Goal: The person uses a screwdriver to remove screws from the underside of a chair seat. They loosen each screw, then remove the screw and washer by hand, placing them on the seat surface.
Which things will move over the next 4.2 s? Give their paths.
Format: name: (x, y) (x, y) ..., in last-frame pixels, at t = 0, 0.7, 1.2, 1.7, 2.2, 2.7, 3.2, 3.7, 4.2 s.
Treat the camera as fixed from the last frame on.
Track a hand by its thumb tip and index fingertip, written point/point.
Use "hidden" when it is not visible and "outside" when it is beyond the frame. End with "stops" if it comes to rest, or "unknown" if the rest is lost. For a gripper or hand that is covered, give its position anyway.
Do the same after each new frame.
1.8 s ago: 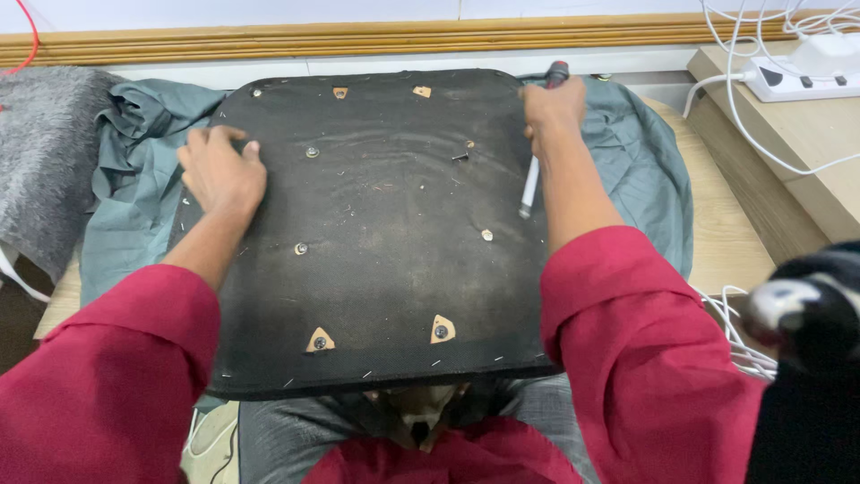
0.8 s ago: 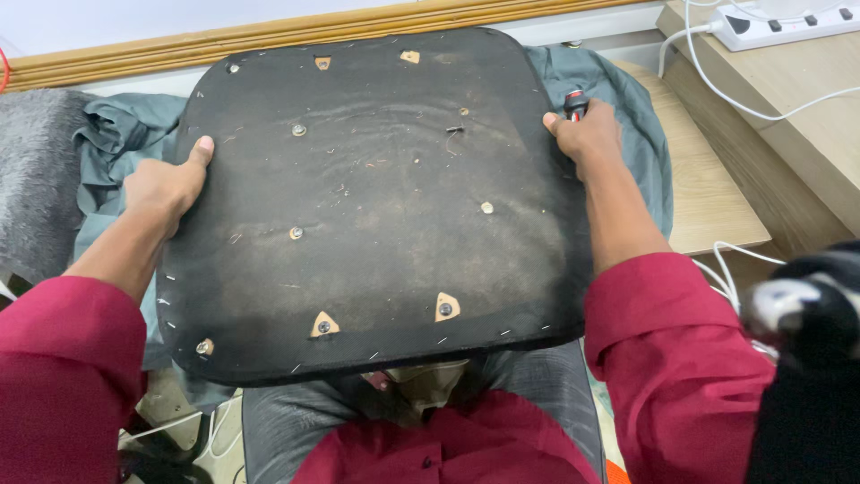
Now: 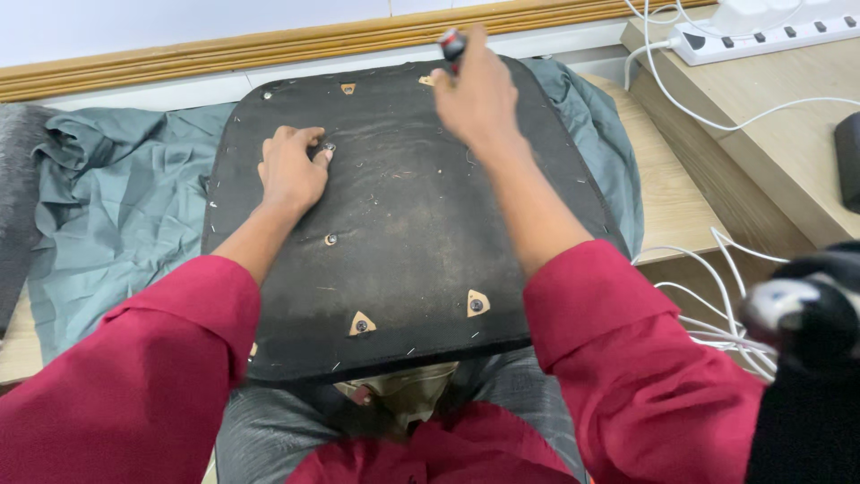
red and black screwdriver: (456, 74) (325, 63) (328, 54) (333, 55) (327, 59) (325, 55) (309, 51) (338, 67) (432, 208)
dark metal screw: (329, 147) (342, 151) (342, 142) (347, 142) (343, 143) (341, 138) (338, 139) (341, 139) (333, 138)
left hand: (327, 155)/(322, 135) (344, 149)/(342, 140) (345, 146)/(337, 142) (345, 145)/(342, 137) (345, 147)/(339, 142) (342, 142)/(337, 138) (343, 146)/(334, 137) (343, 144)/(340, 135) (341, 141)/(343, 135)
right hand: (440, 76)/(465, 43) (304, 50)/outside (304, 37)/outside (312, 47)/outside (304, 40)/outside (288, 19)/outside (288, 17)/outside (325, 32)/(343, 2) (407, 150)/(414, 126)

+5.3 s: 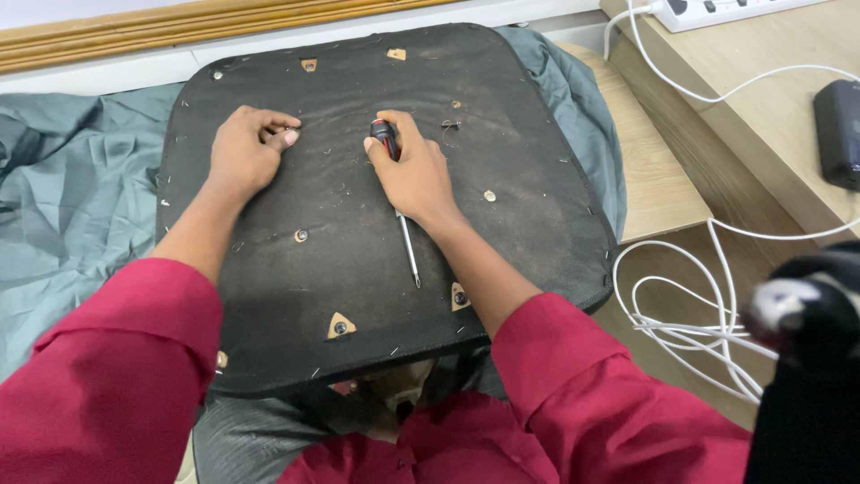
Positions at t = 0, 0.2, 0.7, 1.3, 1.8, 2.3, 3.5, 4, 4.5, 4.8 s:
red and black screwdriver: (399, 203) (396, 204) (399, 204) (399, 198) (391, 168) stops
left hand: (300, 134)/(297, 123) (304, 136)/(286, 129) (304, 133)/(296, 123) (305, 133)/(291, 133) (310, 136)/(287, 139) (316, 133)/(299, 119) (306, 133)/(294, 126) (304, 134)/(297, 123) (305, 133)/(285, 135) (307, 131)/(288, 134)
right hand: (372, 144)/(384, 121) (370, 144)/(384, 120) (370, 141)/(382, 118) (366, 136)/(379, 114) (365, 111)/(378, 88) stops

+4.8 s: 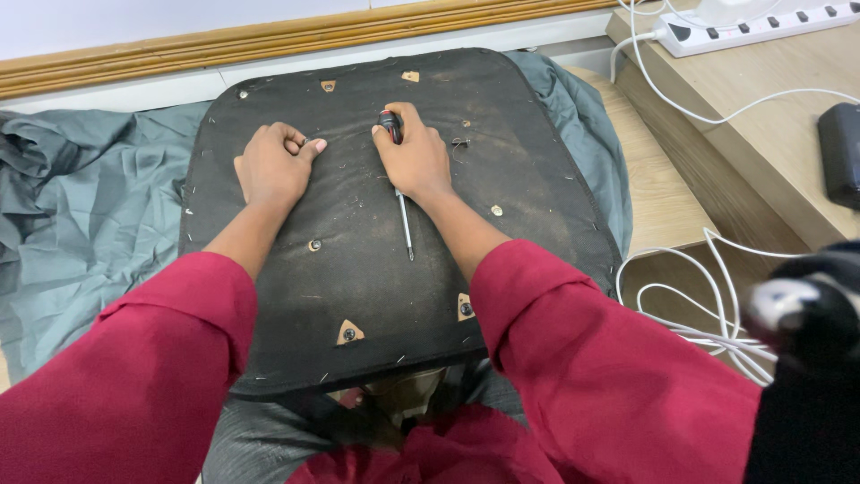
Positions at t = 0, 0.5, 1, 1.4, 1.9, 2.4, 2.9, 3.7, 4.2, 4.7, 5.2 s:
left hand: (320, 148)/(302, 150) (326, 150)/(310, 143) (323, 148)/(319, 138) (322, 147)/(312, 141) (330, 151)/(309, 144) (327, 145)/(324, 137) (331, 146)/(310, 144) (323, 144)/(322, 136) (326, 144)/(308, 144) (324, 146)/(317, 142) (327, 143)/(317, 140)

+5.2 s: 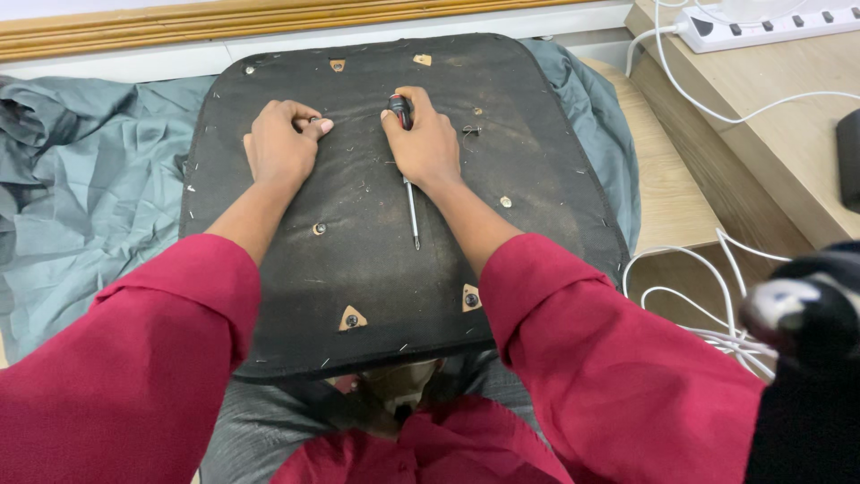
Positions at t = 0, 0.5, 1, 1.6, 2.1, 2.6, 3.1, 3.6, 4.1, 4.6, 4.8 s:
left hand: (325, 126)/(314, 123) (330, 130)/(308, 111) (323, 125)/(318, 118) (327, 126)/(301, 110) (323, 126)/(322, 118) (326, 123)/(317, 114) (329, 127)/(314, 111) (326, 126)/(310, 128) stops

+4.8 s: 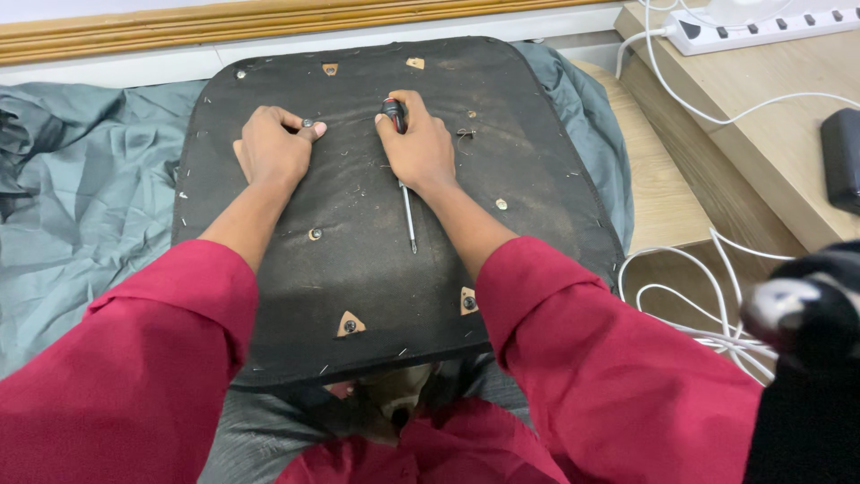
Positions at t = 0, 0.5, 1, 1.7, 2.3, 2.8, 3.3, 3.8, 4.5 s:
red and black screwdriver: (402, 176) (400, 175) (401, 177) (402, 174) (401, 176) (355, 186) stops
dark metal screw: (306, 122) (303, 119) (304, 122) (302, 120) (308, 113) (326, 118) (379, 120) (380, 131) (378, 138)
left hand: (320, 129)/(303, 131) (320, 128)/(300, 132) (322, 129)/(303, 129) (316, 125)/(300, 125) (315, 117)/(305, 121) (326, 122)/(324, 116) (344, 141)/(322, 123) (335, 149)/(329, 129) (329, 135)/(305, 117)
right hand: (381, 117)/(396, 96) (381, 116)/(394, 97) (378, 117)/(392, 97) (376, 117)/(389, 97) (377, 115)/(388, 93) (328, 122)/(332, 106) (375, 118)/(375, 112) (380, 138)/(375, 122) (368, 141)/(372, 122)

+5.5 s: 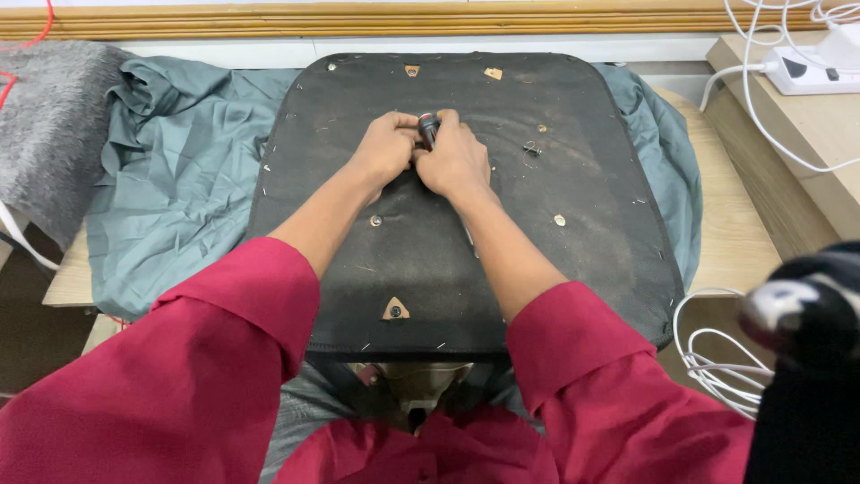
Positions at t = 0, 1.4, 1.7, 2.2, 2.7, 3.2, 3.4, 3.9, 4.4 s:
red and black screwdriver: (449, 181) (500, 179) (500, 179) (500, 179) (500, 179) (500, 179) (500, 179) (500, 179) (508, 187)
dark metal screw: hidden hidden hidden (419, 130) (414, 138) (419, 139) (431, 152) (431, 152) (442, 147)
dark metal screw: (531, 149) hidden (541, 140) (487, 100) (419, 144) (421, 148) (446, 162) (446, 162) (455, 151)
left hand: (411, 138)/(421, 130) (408, 146)/(418, 138) (416, 139)/(420, 129) (415, 112)/(416, 100) (401, 115)/(418, 109) (408, 99)/(420, 88) (421, 87)/(429, 76) (381, 88)/(387, 110) (442, 155)/(449, 143)
right hand: (414, 157)/(444, 114) (515, 119)/(525, 98) (539, 150)/(531, 141) (479, 101)/(482, 93) (461, 128)/(468, 105) (485, 156)/(504, 118) (485, 156)/(501, 121) (489, 153)/(516, 111) (488, 146)/(511, 117)

